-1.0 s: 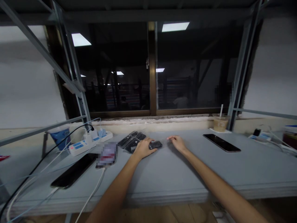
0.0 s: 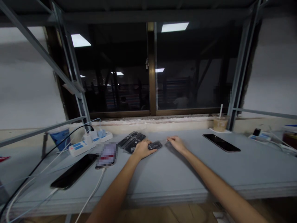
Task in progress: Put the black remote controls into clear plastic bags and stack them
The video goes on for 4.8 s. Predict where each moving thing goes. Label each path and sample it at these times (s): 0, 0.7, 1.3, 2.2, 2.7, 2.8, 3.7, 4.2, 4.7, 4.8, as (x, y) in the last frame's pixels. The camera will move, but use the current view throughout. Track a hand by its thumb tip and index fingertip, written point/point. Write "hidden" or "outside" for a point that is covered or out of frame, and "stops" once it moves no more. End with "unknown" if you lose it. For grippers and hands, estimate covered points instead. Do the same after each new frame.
black remote control: (152, 146) (152, 146) (152, 146) (155, 146) (155, 147) (156, 146) (156, 145) (157, 143) stops
right hand: (168, 138)/(168, 144) (169, 138)/(165, 141) (166, 140)/(164, 143) (165, 143)/(166, 147) (164, 145)/(162, 145) (164, 144)/(164, 146) (164, 141)/(163, 142) (165, 139)/(164, 140) (168, 140)/(167, 139) (168, 140)/(167, 139)

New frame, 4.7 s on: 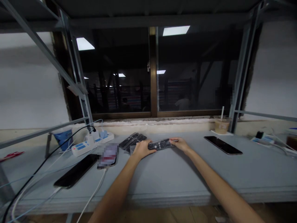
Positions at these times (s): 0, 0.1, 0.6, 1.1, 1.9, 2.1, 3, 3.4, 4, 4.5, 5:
black remote control: (160, 145) (160, 145) (159, 144) (162, 145) (180, 133) (178, 134) (174, 138) stops
black remote control: (136, 144) (136, 144) (136, 144) (136, 144) (136, 144) (136, 144) (137, 144) (138, 144) (139, 144) (143, 146) (148, 142)
clear plastic bag: (152, 146) (152, 146) (152, 146) (151, 147) (155, 146) (159, 151) (158, 154) stops
clear plastic bag: (137, 143) (137, 143) (137, 143) (137, 143) (137, 143) (137, 143) (138, 143) (139, 143) (140, 143) (145, 145) (152, 142)
left hand: (155, 151)/(153, 144) (155, 151)/(153, 144) (156, 149)/(152, 146) (154, 142)/(153, 145) (156, 146)/(153, 152) (160, 149)/(156, 154) (145, 145)/(141, 139) (145, 146)/(145, 140) (144, 146)/(142, 140) (147, 150)/(148, 141) (153, 148)/(156, 140)
right hand: (169, 141)/(168, 141) (169, 142)/(168, 141) (167, 140)/(167, 140) (167, 140)/(168, 140) (193, 129)/(195, 129) (191, 133)/(193, 133) (182, 136)/(184, 135) (182, 136)/(188, 134) (181, 136)/(185, 132) (182, 136)/(184, 133) (184, 136)/(183, 135)

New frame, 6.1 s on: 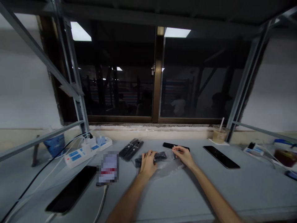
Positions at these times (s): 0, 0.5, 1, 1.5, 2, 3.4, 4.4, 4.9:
black remote control: (151, 159) (153, 158) (150, 158) (154, 158) (156, 157) (182, 147) (173, 151) (175, 150)
clear plastic bag: (157, 157) (157, 158) (154, 157) (157, 157) (159, 157) (154, 147) (158, 164) (160, 159)
left hand: (154, 163)/(158, 155) (156, 163)/(159, 155) (154, 162)/(157, 154) (157, 162)/(161, 153) (157, 161)/(161, 153) (153, 153)/(152, 146) (163, 171)/(163, 161) (163, 163)/(163, 158)
right hand: (173, 150)/(173, 150) (173, 151)/(173, 149) (170, 154)/(172, 155) (171, 154)/(169, 153) (170, 155)/(168, 154) (195, 143)/(195, 142) (175, 153)/(180, 152) (176, 147)/(173, 149)

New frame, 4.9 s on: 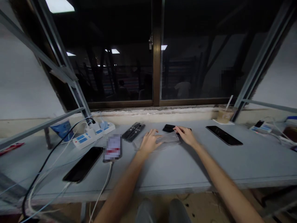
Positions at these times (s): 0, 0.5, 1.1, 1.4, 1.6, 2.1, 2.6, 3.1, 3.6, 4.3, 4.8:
black remote control: (135, 133) (135, 133) (135, 133) (135, 133) (135, 133) (135, 133) (135, 133) (135, 133) (136, 133) (137, 133) (143, 130)
clear plastic bag: (136, 131) (136, 131) (136, 131) (136, 131) (136, 131) (136, 131) (136, 131) (136, 131) (137, 132) (138, 132) (145, 129)
left hand: (163, 142)/(163, 138) (161, 139)/(158, 139) (158, 137)/(156, 141) (157, 137)/(155, 141) (156, 137)/(156, 140) (155, 132)/(154, 135) (156, 135)/(157, 136) (159, 137)/(160, 138) (147, 134)/(141, 130) (142, 135)/(138, 131) (144, 135)/(143, 126)
right hand: (176, 127)/(173, 130) (170, 138)/(169, 136) (170, 137)/(172, 139) (169, 139)/(171, 138) (170, 138)/(169, 136) (170, 134)/(169, 134) (173, 131)/(170, 134) (176, 130)/(175, 132) (176, 128)/(177, 132) (177, 128)/(176, 130) (174, 130)/(173, 131)

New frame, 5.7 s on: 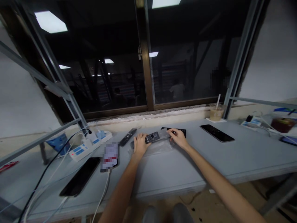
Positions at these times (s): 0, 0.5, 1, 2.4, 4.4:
black remote control: (147, 139) (146, 139) (147, 139) (151, 139) (175, 132)
left hand: (150, 142)/(148, 137) (153, 140)/(149, 136) (153, 141)/(150, 136) (154, 143)/(154, 134) (140, 130)/(142, 134)
right hand: (168, 132)/(167, 134) (170, 130)/(167, 132) (169, 130)/(165, 133) (165, 137)/(163, 138) (187, 124)/(185, 126)

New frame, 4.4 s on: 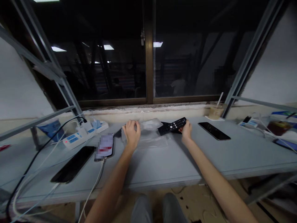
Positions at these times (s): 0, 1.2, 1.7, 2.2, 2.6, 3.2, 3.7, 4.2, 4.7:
black remote control: (173, 126) (166, 127) (164, 129) (168, 128) (167, 129) (167, 128) (167, 127) (169, 127) (170, 127)
black remote in clear bag: (120, 133) (120, 133) (120, 133) (120, 133) (122, 129) (123, 129) (122, 129) (125, 129) (131, 128)
clear plastic bag: (144, 127) (148, 139) (146, 137) stops
left hand: (137, 122)/(138, 127) (155, 144)/(154, 138) (150, 139)/(150, 134) (150, 132)/(149, 130) (136, 129)/(134, 125) (136, 129)/(133, 123) (131, 132)/(127, 128) (131, 131)/(130, 126) (132, 133)/(134, 126)
right hand: (186, 120)/(183, 122) (168, 129)/(174, 122) (165, 133)/(168, 130) (170, 132)/(173, 127) (169, 130)/(170, 127) (168, 130)/(169, 125) (168, 130)/(172, 124) unknown

